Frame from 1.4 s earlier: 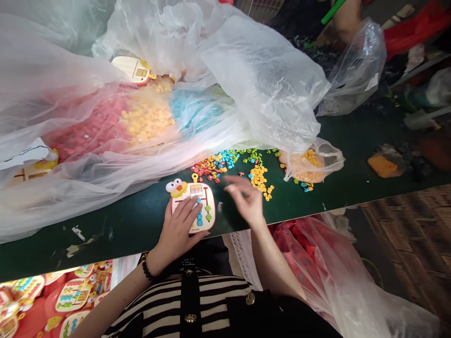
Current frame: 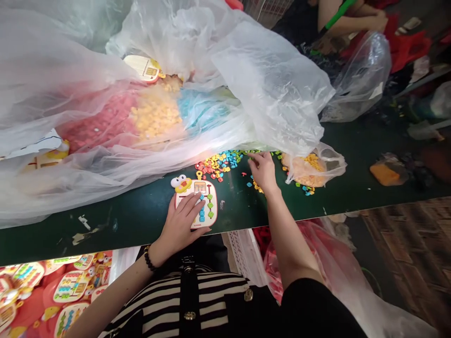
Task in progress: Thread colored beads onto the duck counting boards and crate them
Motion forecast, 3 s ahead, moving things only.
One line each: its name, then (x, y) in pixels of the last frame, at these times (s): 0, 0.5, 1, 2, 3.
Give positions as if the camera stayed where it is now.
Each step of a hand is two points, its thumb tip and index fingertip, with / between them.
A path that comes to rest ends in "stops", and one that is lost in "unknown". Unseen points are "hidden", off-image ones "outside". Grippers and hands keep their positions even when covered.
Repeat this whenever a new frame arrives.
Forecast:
green bead: (249, 156) (210, 197) stops
yellow bead: hidden hidden (256, 185) (210, 185) (208, 182)
right hand: (247, 161)/(243, 156) (208, 190)/(204, 189) (257, 186)/(253, 187) (211, 184)/(210, 183) (206, 181)/(206, 182)

